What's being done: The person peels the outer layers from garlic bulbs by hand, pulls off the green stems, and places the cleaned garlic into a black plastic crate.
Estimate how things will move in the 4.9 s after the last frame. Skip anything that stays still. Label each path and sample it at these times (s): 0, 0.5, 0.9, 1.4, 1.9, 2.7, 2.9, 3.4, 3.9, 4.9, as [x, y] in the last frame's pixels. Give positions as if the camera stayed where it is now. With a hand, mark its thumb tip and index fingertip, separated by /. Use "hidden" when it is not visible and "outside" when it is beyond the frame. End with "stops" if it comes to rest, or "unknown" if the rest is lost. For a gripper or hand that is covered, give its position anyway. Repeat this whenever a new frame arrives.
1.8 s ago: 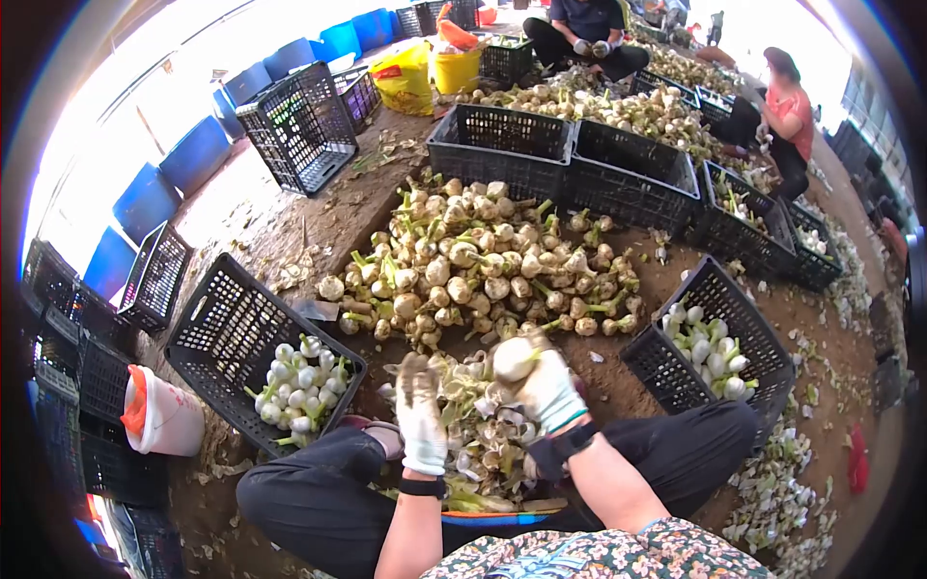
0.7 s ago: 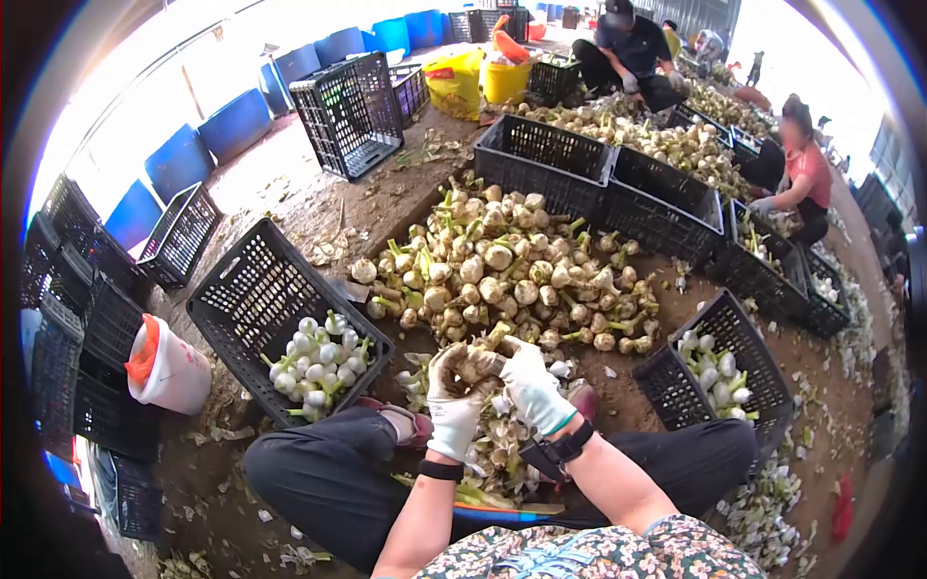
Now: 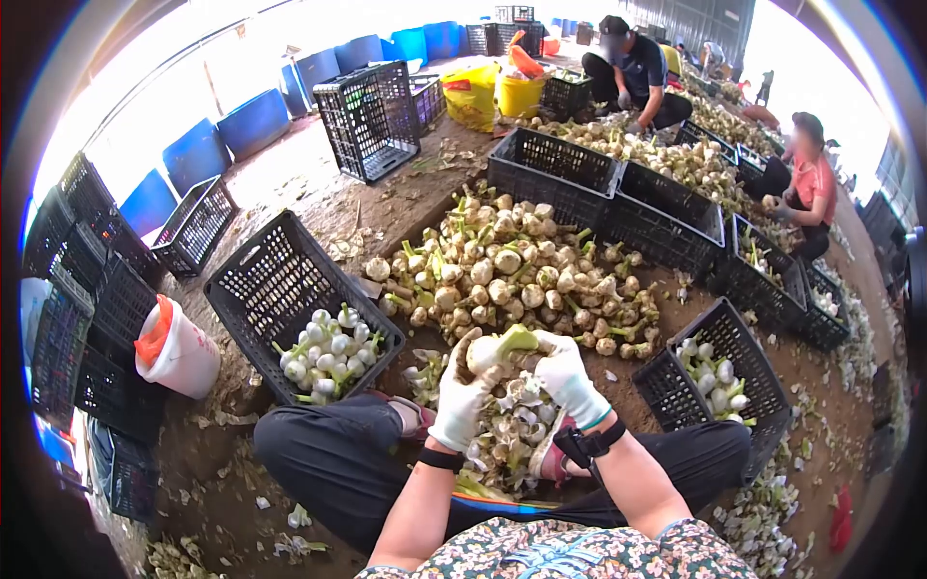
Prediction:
garlic bulb: [485, 355] [478, 362] [475, 370] [465, 350] [481, 348] hidden hidden hidden hidden hidden
garlic bulb: hidden hidden hidden hidden hidden [512, 293] [480, 342] [489, 359] [488, 360] [485, 370]
left hand: [500, 364]/[482, 333] [489, 383]/[478, 334] [500, 385]/[475, 336] [463, 352]/[452, 339] [454, 342]/[467, 325] [483, 349]/[459, 330] [496, 356]/[471, 325] [510, 380]/[477, 338] [500, 361]/[478, 334] [507, 387]/[484, 339]
right hand: [518, 364]/[510, 347] [548, 330]/[536, 324] [504, 368]/[496, 359] [490, 362]/[489, 353] [528, 350]/[513, 347] [536, 282]/[529, 281] [503, 318]/[491, 318] [506, 349]/[495, 338] [514, 356]/[510, 343] [511, 369]/[508, 363]

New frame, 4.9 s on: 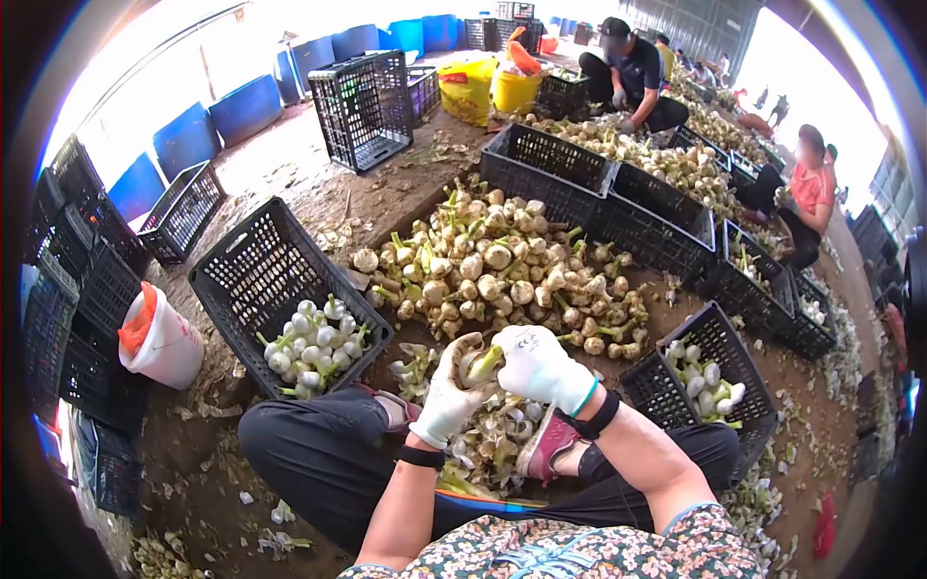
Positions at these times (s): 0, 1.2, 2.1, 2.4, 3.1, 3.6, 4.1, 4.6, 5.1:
garlic bulb: [477, 368] [554, 337] hidden hidden hidden hidden hidden hidden hidden
garlic bulb: hidden hidden [458, 333] [475, 353] [480, 352] [489, 365] [473, 356] [461, 357] [454, 353]
left hand: [499, 385]/[476, 335] [458, 342]/[456, 330] [475, 349]/[448, 326] [496, 375]/[462, 332] [482, 352]/[476, 334] [500, 388]/[492, 342] [481, 375]/[470, 332] [470, 363]/[455, 332] [453, 350]/[440, 332]
right hand: [503, 367]/[500, 361] [575, 321]/[554, 311] [478, 328]/[475, 314] [484, 337]/[483, 330] [513, 357]/[510, 342] [540, 332]/[531, 328] [501, 365]/[493, 324] [501, 364]/[498, 343] [504, 382]/[486, 355]

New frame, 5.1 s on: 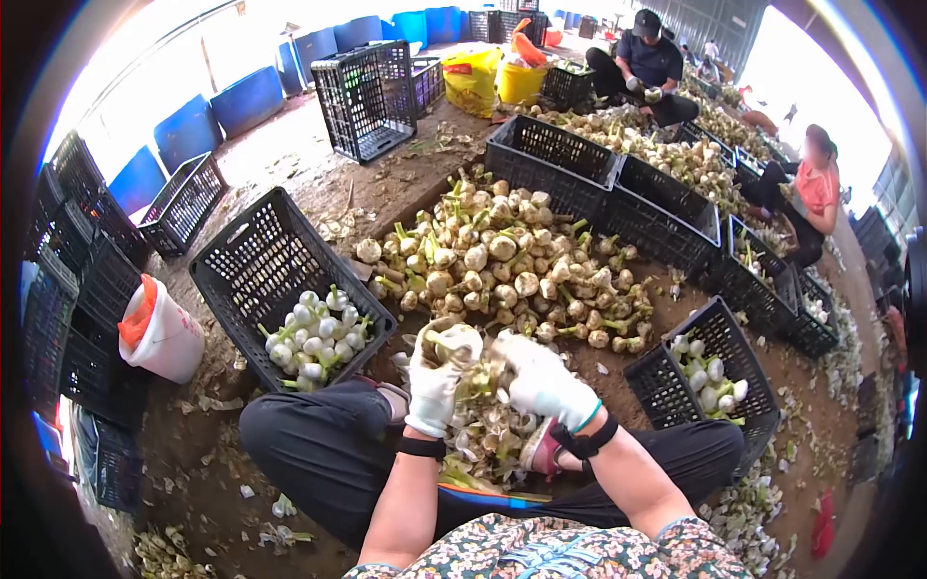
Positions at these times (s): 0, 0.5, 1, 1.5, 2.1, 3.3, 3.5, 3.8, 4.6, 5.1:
garlic bulb: [461, 345] [474, 357] [474, 350] [482, 338] [492, 350] [509, 353] [523, 359] [706, 362] hidden hidden
left hand: [459, 342]/[446, 323] [494, 361]/[476, 342] [485, 355]/[470, 337] [459, 347]/[457, 325] [439, 342]/[464, 329] [474, 331]/[479, 330] [445, 332]/[458, 331] [490, 375]/[469, 349] [473, 332]/[478, 323] [503, 366]/[470, 323]
right hand: [510, 374]/[492, 347] [504, 352]/[502, 343] [496, 347]/[496, 337] [509, 329]/[505, 326] [533, 338]/[521, 332] [531, 362]/[520, 331] [559, 363]/[536, 339] [638, 320]/[634, 311] [491, 340]/[494, 329] [491, 335]/[491, 329]

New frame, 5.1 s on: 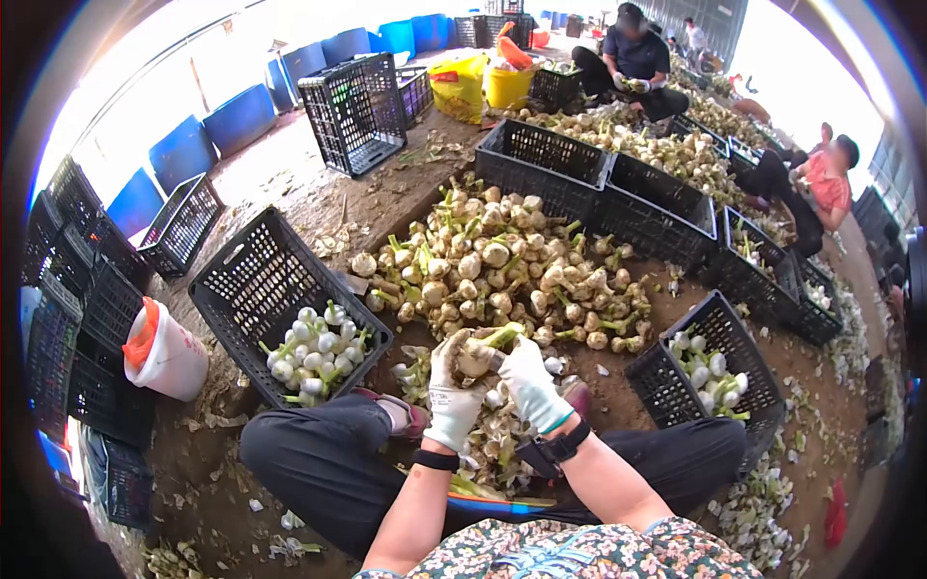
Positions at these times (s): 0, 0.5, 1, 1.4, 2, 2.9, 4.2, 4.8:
garlic bulb: [474, 356] [476, 358] [471, 356] [465, 364] [476, 379] [521, 371] hidden hidden
left hand: [494, 374]/[460, 333] [470, 360]/[460, 335] [477, 366]/[463, 335] [480, 387]/[457, 328] [499, 400]/[477, 334] [482, 356]/[492, 340] [492, 384]/[486, 377] [461, 352]/[453, 341]
right hand: [480, 345]/[480, 339] [508, 359]/[502, 339] [507, 355]/[498, 347] [521, 350]/[523, 328] [499, 368]/[493, 356] [542, 352]/[522, 349] [508, 386]/[491, 380] [521, 331]/[517, 330]

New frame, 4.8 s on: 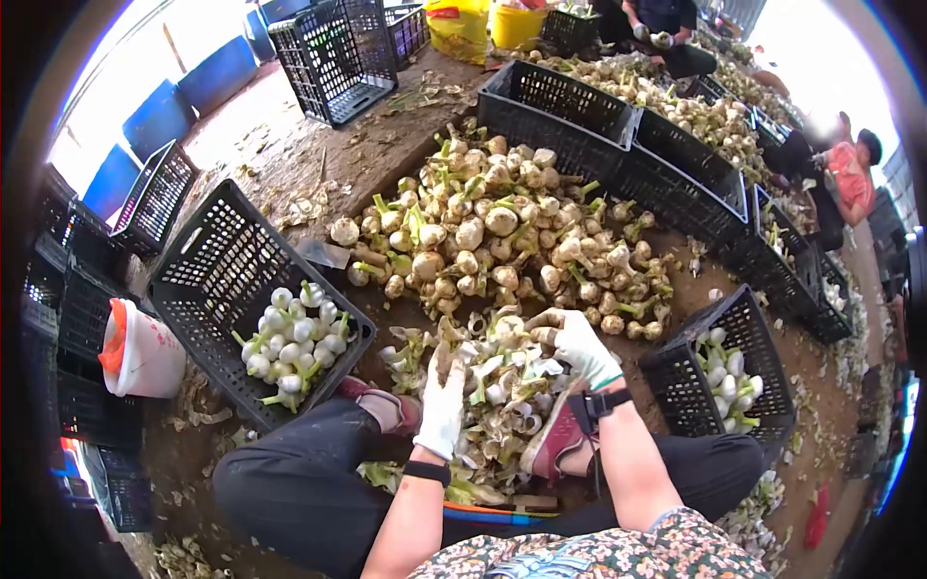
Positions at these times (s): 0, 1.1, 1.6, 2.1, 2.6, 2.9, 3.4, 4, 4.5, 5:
garlic bulb: hidden [477, 401] [470, 397] [482, 420] [473, 390] [475, 382] [472, 376] [468, 379] [457, 377] [448, 375]
left hand: [459, 362]/[449, 341] [490, 432]/[466, 372] [473, 401]/[460, 372] [495, 438]/[478, 368] [491, 411]/[461, 371] [491, 395]/[469, 371] [482, 388]/[461, 370] [475, 390]/[464, 375] [447, 376]/[444, 360] [412, 370]/[424, 345]
right hand: [534, 334]/[528, 330] [512, 401]/[500, 377] [503, 403]/[494, 383] [505, 419]/[504, 389] [509, 391]/[508, 376] [511, 389]/[509, 371] [496, 394]/[503, 381] [502, 386]/[501, 372] [486, 397]/[490, 375] [536, 362]/[535, 356]

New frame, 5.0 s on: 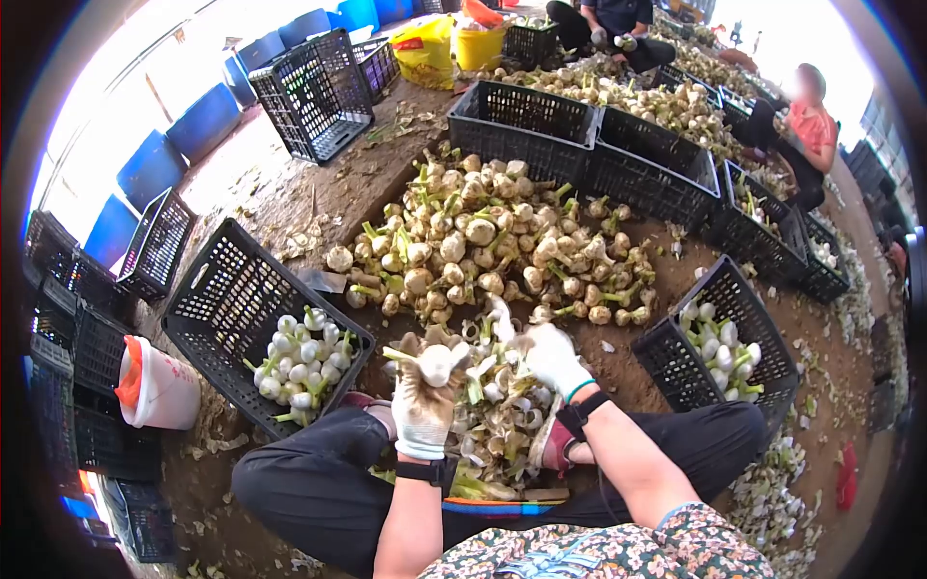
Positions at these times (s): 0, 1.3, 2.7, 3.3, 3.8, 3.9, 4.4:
garlic bulb: hidden [482, 340] [470, 375] [457, 387] [479, 406] [471, 389] [438, 360]
left hand: [403, 361]/[412, 340] [461, 359]/[448, 340] [453, 382]/[450, 348] [474, 412]/[447, 349] [501, 421]/[472, 353] [489, 409]/[456, 352] [415, 361]/[419, 352]
right hand: [523, 352]/[523, 348] [500, 320]/[489, 319] [494, 375]/[487, 357] [540, 347]/[540, 328] [494, 399]/[497, 381] [493, 384]/[494, 367] [492, 354]/[494, 345]

